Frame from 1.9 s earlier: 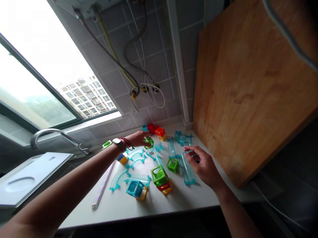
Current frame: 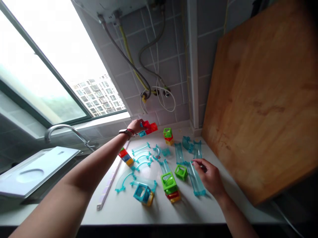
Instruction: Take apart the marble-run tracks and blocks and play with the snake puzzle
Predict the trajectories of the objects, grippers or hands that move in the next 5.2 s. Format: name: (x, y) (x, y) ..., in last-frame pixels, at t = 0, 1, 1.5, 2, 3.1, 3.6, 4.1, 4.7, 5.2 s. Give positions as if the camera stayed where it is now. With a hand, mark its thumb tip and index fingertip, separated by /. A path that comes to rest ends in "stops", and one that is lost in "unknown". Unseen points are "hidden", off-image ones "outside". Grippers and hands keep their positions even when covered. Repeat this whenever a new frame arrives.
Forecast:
orange cube block: (154, 127) hidden hidden (119, 139) (110, 143) stops
red cube block: hidden hidden hidden hidden (99, 174) (106, 171) (154, 132) (160, 129) (148, 134)
red cube block: hidden hidden (52, 235) hidden (90, 179) (97, 177) (99, 167) (107, 166) (106, 168)
blue cube block: hidden hidden hidden hidden (96, 188) (102, 189) (109, 169) (115, 168) (114, 173)
blue cube block: hidden hidden hidden hidden hidden hidden (103, 178) (110, 177) (109, 182)

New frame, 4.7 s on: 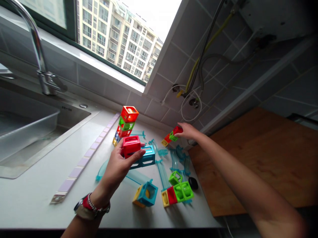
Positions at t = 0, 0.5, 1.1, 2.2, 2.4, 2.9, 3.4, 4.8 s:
red cube block: (132, 146) (136, 148) (111, 142) (138, 152) (137, 152) (137, 151) (140, 153) (180, 205)
blue cube block: (147, 155) (154, 164) (192, 184) (191, 182) (189, 175) (185, 165) stops
blue cube block: (134, 163) (139, 169) (119, 158) (129, 160) (128, 160) (132, 163) (140, 171) hidden
yellow, red and green block stack: (172, 196) (172, 196) (172, 196) (172, 196) (173, 183) (171, 175) (171, 177) (171, 177)
left hand: (147, 150)/(139, 141) (148, 155)/(143, 144) (127, 145)/(120, 134) (150, 161)/(142, 150) (149, 161)/(142, 150) (149, 159)/(142, 150) (147, 154)/(143, 149) unknown
right hand: (175, 133)/(177, 124) (156, 172)/(152, 153) (194, 192)/(186, 177) (192, 196)/(182, 175) (188, 187)/(181, 162) (184, 175)/(181, 150) (186, 187)/(197, 161) (182, 213)/(188, 196)

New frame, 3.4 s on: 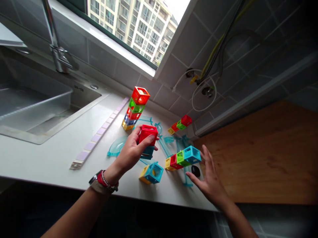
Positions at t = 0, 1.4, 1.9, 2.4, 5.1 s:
red cube block: (148, 136) (182, 187) (180, 175) stops
blue cube block: (147, 152) hidden (126, 160) (146, 147) (146, 147)
right hand: (190, 171)/(205, 148) (184, 192)/(190, 180) (173, 204)/(171, 200) (173, 205)/(171, 201) unknown

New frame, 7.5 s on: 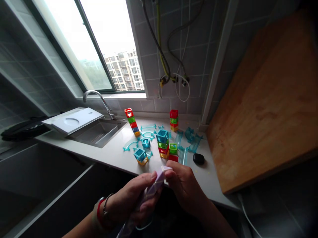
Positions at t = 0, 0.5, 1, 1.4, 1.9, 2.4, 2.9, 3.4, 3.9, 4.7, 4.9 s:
lilac snake puzzle: (155, 186) (150, 184) (163, 180) (165, 179) (161, 181) (163, 177) (158, 178) (159, 181) (169, 172) (164, 170) (167, 167)
left hand: (156, 172)/(159, 194) (153, 167)/(157, 185) (171, 185)/(170, 185) (169, 184)/(166, 190) (165, 187)/(160, 195) (164, 182)/(166, 188) (154, 171)/(159, 190) (161, 165)/(166, 182) (171, 175)/(171, 185) (168, 179)/(167, 173) (167, 173)/(169, 175)
right hand: (164, 171)/(169, 184) (165, 172)/(157, 159) (169, 169)/(176, 176) (168, 170)/(177, 181) (166, 171)/(176, 184) (174, 164)/(176, 181) (169, 173)/(167, 182) (167, 171)/(167, 167) (172, 169)/(173, 175) (174, 161)/(167, 170) (174, 162)/(168, 159)

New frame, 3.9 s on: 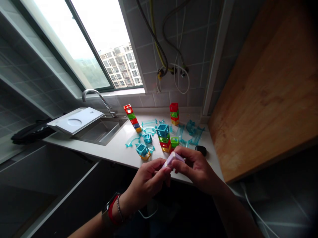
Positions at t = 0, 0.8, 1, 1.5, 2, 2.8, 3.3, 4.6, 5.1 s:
lilac snake puzzle: (169, 165) (164, 163) (167, 160) (170, 170) (145, 162) (121, 183) (62, 208) outside (137, 168)
left hand: (171, 168)/(172, 177) (169, 171)/(168, 166) (168, 166)/(170, 168) (174, 176)/(169, 182) (139, 163)/(149, 177) (106, 189)/(121, 197) (56, 203)/(75, 222) outside (127, 181)/(141, 174)
right hand: (171, 162)/(174, 168) (173, 154)/(168, 163) (174, 155)/(168, 153) (174, 153)/(164, 156) (172, 159)/(164, 152) (113, 192)/(127, 180) (67, 222)/(44, 196) outside/(118, 224) (134, 175)/(144, 155)

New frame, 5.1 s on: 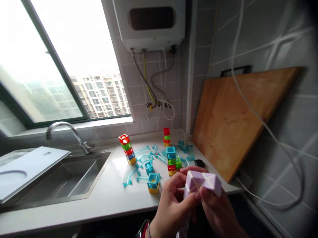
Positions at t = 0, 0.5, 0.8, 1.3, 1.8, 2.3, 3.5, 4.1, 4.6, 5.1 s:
lilac snake puzzle: (194, 184) (151, 160) (150, 161) (154, 169) (169, 166) (195, 159) (190, 167) (191, 169) (188, 168) (188, 168)
left hand: (201, 194)/(196, 190) (148, 165)/(155, 165) (147, 167)/(149, 171) (158, 178)/(154, 179) (175, 175)/(170, 168) (196, 160)/(198, 170) (191, 163)/(200, 175) (191, 168)/(199, 182) (181, 166)/(193, 180) (181, 165)/(191, 178)

